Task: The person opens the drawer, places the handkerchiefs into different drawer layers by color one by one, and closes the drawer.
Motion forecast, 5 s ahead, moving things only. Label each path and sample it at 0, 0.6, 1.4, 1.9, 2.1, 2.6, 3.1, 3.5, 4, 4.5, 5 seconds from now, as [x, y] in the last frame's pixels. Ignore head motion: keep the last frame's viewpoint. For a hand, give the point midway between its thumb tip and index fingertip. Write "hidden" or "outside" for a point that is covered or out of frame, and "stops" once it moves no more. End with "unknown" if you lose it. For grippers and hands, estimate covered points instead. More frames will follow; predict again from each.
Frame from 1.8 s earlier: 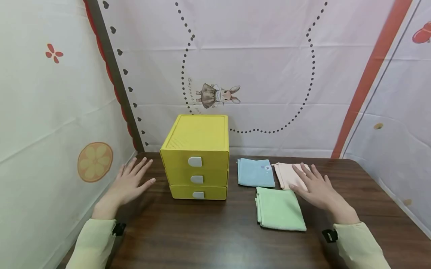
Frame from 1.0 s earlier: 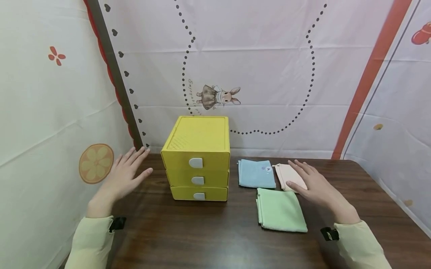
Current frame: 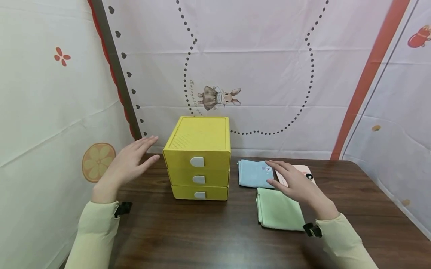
left hand: [155, 148] [158, 145] [165, 141] stops
right hand: [266, 172] [253, 172] [237, 175] [228, 174] [225, 173] [218, 171] [211, 171] [208, 170] [202, 169] [198, 167] [199, 167]

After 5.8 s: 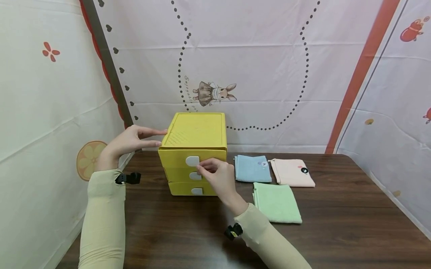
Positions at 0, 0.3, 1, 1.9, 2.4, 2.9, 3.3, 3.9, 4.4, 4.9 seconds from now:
yellow plastic drawer with white handle: [193, 159] [192, 161] [191, 163] [190, 166] [190, 167] [190, 168] [190, 169] [189, 171] stops
right hand: [194, 167] [194, 169] [192, 175] [192, 182] [192, 186] [192, 187] [191, 190] [191, 194] [191, 196] [191, 199]

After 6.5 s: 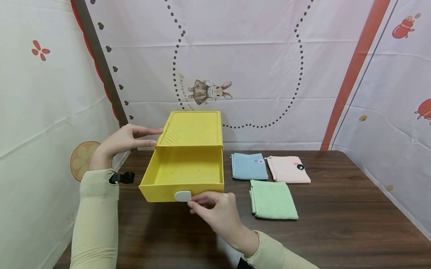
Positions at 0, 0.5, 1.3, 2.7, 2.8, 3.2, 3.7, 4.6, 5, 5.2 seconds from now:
right hand: [185, 204] [185, 205] [190, 208] [227, 199] [230, 197] [243, 190] [255, 186] [276, 185] [283, 188] [284, 190]

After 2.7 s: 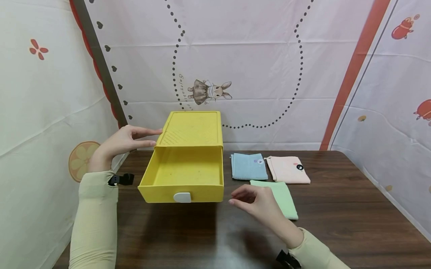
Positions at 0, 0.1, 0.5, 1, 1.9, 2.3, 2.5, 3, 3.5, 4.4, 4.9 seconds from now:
right hand: [228, 200] [230, 197] [243, 190] [255, 187] [275, 186] [283, 188] [284, 190] [283, 192] [282, 194] [278, 189] [276, 186]

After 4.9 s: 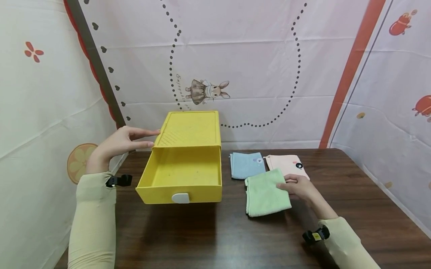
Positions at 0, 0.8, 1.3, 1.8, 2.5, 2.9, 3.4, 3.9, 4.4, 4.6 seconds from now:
green folded handkerchief: [267, 194] [270, 187] [271, 179] [270, 174] [266, 164] [265, 158] [260, 152] [251, 148] [236, 147] [231, 148]
right hand: [275, 185] [277, 176] [279, 168] [279, 163] [275, 151] [272, 145] [268, 137] [258, 131] [243, 131] [238, 133]

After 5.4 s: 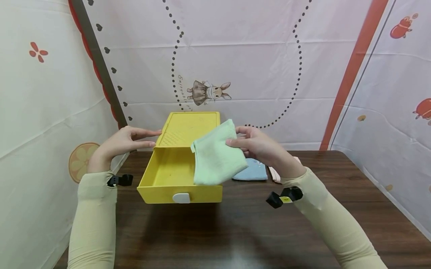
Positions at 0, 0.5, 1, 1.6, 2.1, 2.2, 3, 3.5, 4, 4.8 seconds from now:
green folded handkerchief: [218, 155] [208, 158] [205, 158] [205, 160] [205, 162] [204, 162] [196, 163] [190, 164] [188, 166] [187, 167]
right hand: [223, 141] [214, 145] [211, 145] [211, 150] [216, 159] [215, 161] [208, 161] [204, 168] [202, 174] [202, 170]

